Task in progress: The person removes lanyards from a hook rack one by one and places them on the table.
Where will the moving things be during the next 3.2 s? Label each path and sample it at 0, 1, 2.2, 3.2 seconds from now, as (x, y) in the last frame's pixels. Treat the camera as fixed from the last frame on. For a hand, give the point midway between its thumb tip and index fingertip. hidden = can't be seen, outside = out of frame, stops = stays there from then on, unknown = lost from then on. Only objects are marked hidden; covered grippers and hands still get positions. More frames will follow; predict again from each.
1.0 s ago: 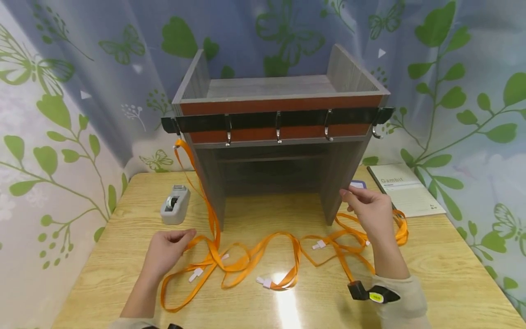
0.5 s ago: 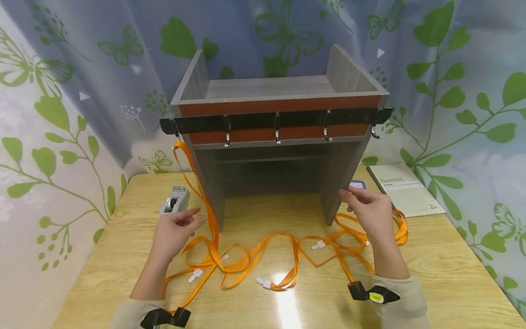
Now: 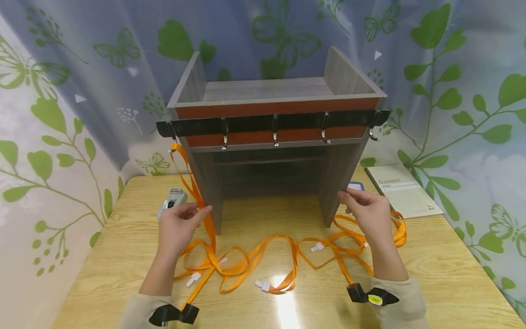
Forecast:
orange lanyard: (205, 210) (212, 228) (148, 248) (156, 259)
left hand: (211, 206) (185, 187) (134, 222) (166, 256)

